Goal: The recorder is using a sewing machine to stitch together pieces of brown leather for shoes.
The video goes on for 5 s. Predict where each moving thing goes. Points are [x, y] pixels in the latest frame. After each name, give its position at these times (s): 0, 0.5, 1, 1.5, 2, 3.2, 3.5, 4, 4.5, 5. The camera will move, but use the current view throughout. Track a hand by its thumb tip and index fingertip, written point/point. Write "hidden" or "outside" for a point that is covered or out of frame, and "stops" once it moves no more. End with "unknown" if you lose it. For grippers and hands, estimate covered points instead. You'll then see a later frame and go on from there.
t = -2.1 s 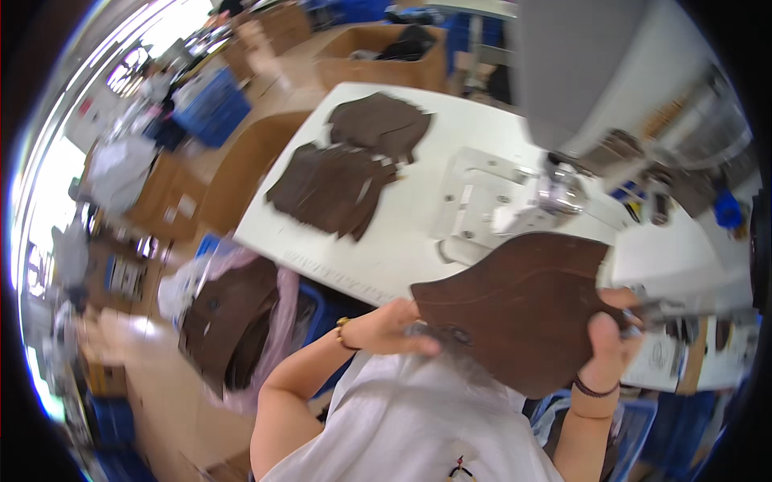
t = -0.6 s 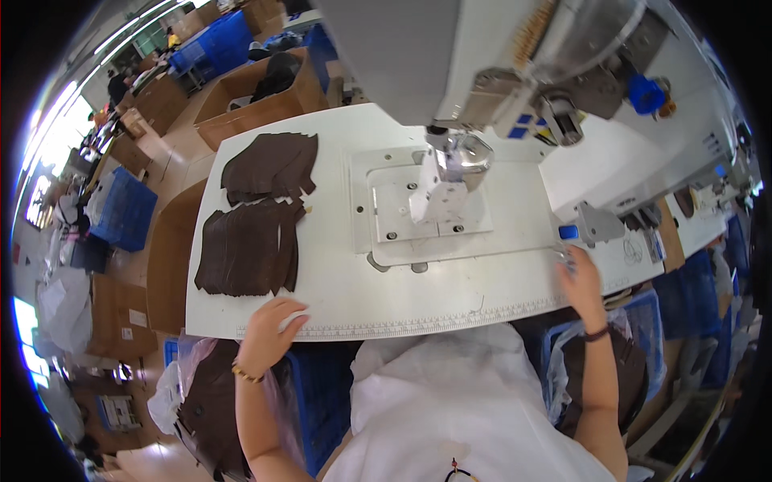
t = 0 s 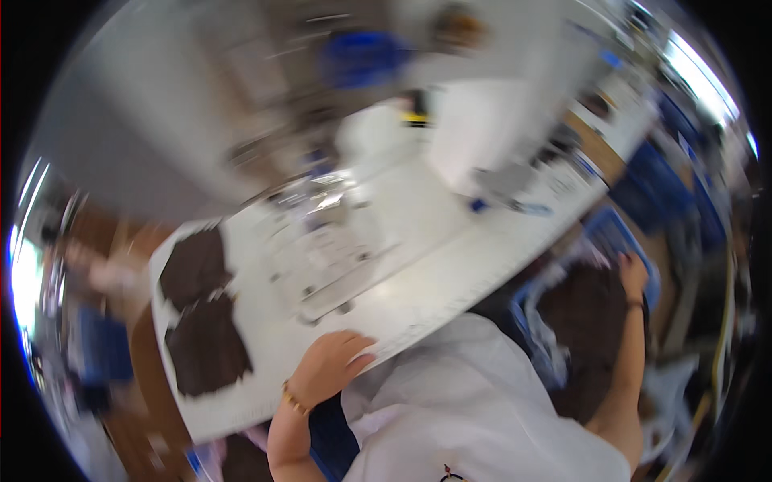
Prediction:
brown leather boot panel with zipper: hidden [576, 399] [576, 399] [576, 399] [563, 412] [575, 407] [611, 388] [555, 330] [483, 351] [450, 350]
left hand: [372, 358]/[372, 344] [373, 366]/[379, 351] [377, 352]/[382, 339] [415, 366]/[413, 348] [407, 354]/[411, 348] [423, 355]/[430, 348] [443, 364]/[452, 361] [491, 343]/[496, 306] [454, 309]/[447, 289] [460, 326]/[429, 303]
right hand: [622, 253]/[628, 254] [596, 296]/[618, 264] [643, 350]/[649, 354] [590, 389]/[598, 379] [605, 380]/[598, 387] [618, 376]/[602, 389] [647, 341]/[634, 367] [537, 279]/[538, 304] [487, 309]/[494, 313] [484, 286]/[449, 317]

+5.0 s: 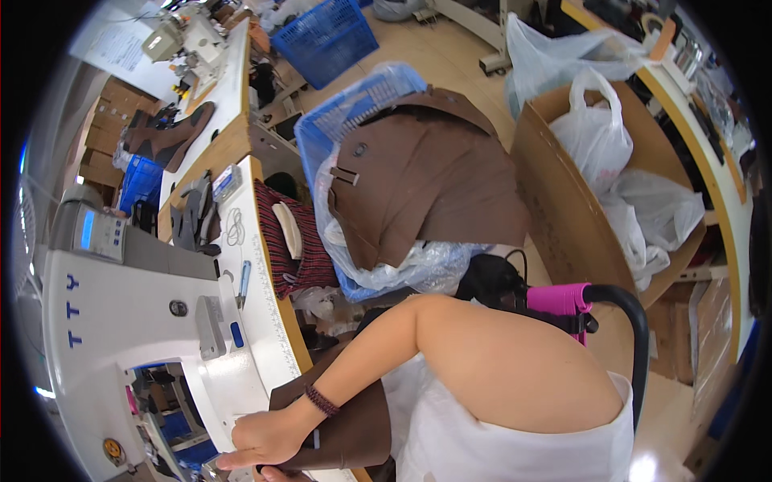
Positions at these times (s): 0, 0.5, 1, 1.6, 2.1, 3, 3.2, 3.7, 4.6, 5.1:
brown leather boot panel with zipper: [340, 419] [342, 413] [356, 435] [297, 454] [307, 471] [348, 450] [340, 420] [322, 390] [328, 372] [344, 396]
left hand: [258, 471]/[268, 453] outside outside/[289, 469] outside/[247, 452] [241, 467]/[252, 446] outside/[265, 468] outside/[261, 463] [273, 454]/[247, 439] [273, 443]/[232, 453] [315, 409]/[300, 403]
right hand: [224, 464]/[273, 452] outside/[287, 452] [321, 473]/[292, 464] [274, 455]/[236, 455] [289, 458]/[286, 461] [301, 453]/[300, 428] outside/[293, 466] [275, 450]/[262, 422] [310, 457]/[288, 407] [303, 379]/[305, 354]

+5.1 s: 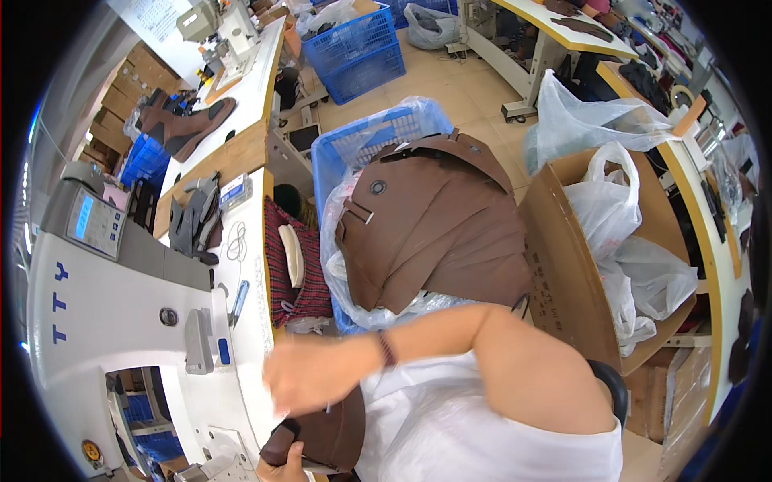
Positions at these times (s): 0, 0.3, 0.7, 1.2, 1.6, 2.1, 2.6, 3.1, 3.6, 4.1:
brown leather boot panel with zipper: [326, 430] [329, 414] [329, 412] [331, 438] [320, 432] [335, 422] [339, 408] [323, 405] [320, 406] [299, 413]
stack of brown leather boot panels: [434, 223] [439, 229] [428, 234] [419, 235] [419, 235] [416, 238] [422, 221] [425, 220] [420, 225] [430, 237]
left hand: [298, 441]/[283, 433] [307, 441]/[293, 434] [307, 442]/[295, 432] [298, 481]/[288, 476] [276, 468]/[267, 463] [289, 447]/[280, 449] [294, 454]/[286, 460] [277, 432]/[270, 434] [276, 429]/[265, 432] [250, 433]/[231, 435]
right hand: [294, 417]/[297, 392] [471, 147]/[468, 137] [458, 246]/[420, 236] [425, 264]/[394, 259] [420, 261]/[399, 253] [409, 219]/[409, 186] [407, 230]/[407, 196] [403, 219]/[403, 187] [428, 173]/[432, 154] [481, 168]/[469, 184]

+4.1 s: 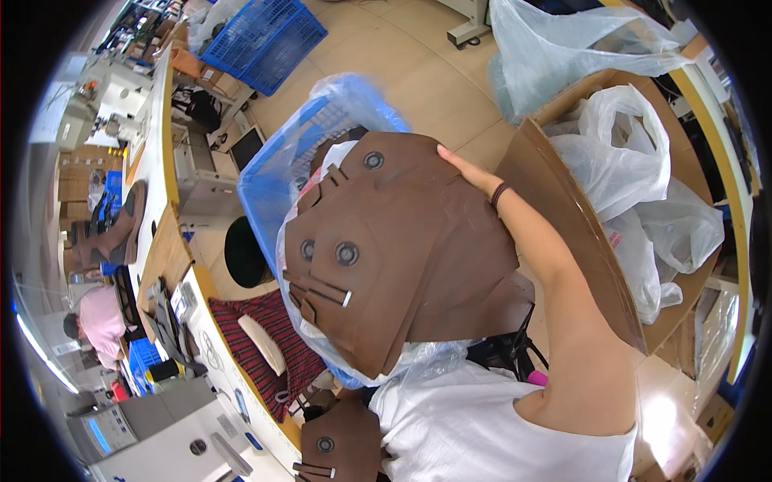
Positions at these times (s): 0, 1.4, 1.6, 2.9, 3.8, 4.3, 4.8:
brown leather boot panel with zipper: [340, 448] [347, 448] [348, 445] outside outside outside outside
stack of brown leather boot panels: [404, 247] outside stops
brown leather boot panel with round dial: hidden [498, 75] [506, 40] [407, 232] hidden hidden hidden
left hand: outside [308, 478]/[307, 475] [313, 478]/[308, 476] outside outside outside outside
right hand: [441, 144]/[434, 159] [505, 65]/[508, 42] [524, 51]/[532, 15] [390, 302]/[322, 286] outside outside outside

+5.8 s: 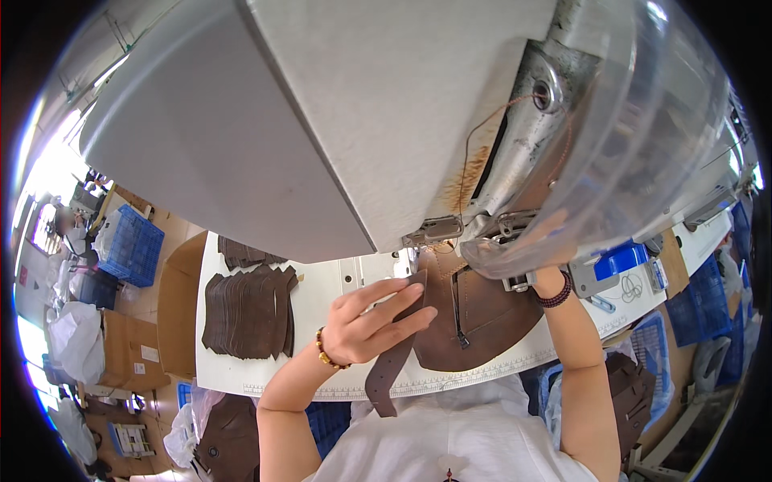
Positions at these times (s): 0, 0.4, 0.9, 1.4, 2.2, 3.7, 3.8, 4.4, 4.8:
curved brown leather strip: [396, 343] [400, 326] [401, 323] [398, 335] [402, 331] [397, 331] [394, 330] [403, 328] [403, 330]
left hand: [417, 310]/[432, 308] [409, 290]/[425, 278] [408, 288]/[426, 276] [408, 286]/[425, 274] [411, 285]/[426, 270] [406, 291]/[426, 260] [411, 285]/[423, 253] [402, 314]/[421, 298] [404, 307]/[415, 300]
right hand: [496, 250]/[481, 235] [493, 250]/[473, 245] [481, 262]/[473, 251] [500, 249]/[486, 244] unknown

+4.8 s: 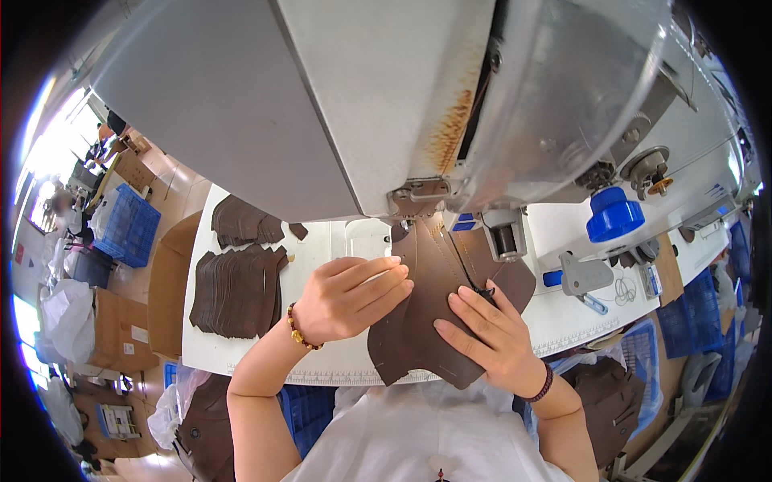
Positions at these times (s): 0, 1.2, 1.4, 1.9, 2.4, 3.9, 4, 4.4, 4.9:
brown leather boot panel with zipper: [452, 293] [454, 282] [442, 276] [443, 256] [444, 254] [432, 248] [432, 248] [428, 257] [427, 238]
curved brown leather strip: [388, 313] [398, 288] [396, 284] [403, 265] [402, 262] [402, 251] [402, 251] [403, 253] [403, 237]
left hand: [391, 289]/[403, 282] [390, 265]/[409, 246] [393, 282]/[408, 247] [390, 296]/[407, 286] [395, 299]/[402, 290] [409, 284]/[427, 277] [408, 285]/[427, 277] [408, 287]/[425, 277] [407, 269]/[426, 258]
right hand: [465, 345]/[442, 323] [481, 289]/[453, 270] [466, 303]/[447, 280] [452, 303]/[445, 291] [447, 310]/[434, 286] [467, 264]/[439, 251] [467, 264]/[439, 252] [471, 271]/[445, 263] [464, 242]/[450, 233]

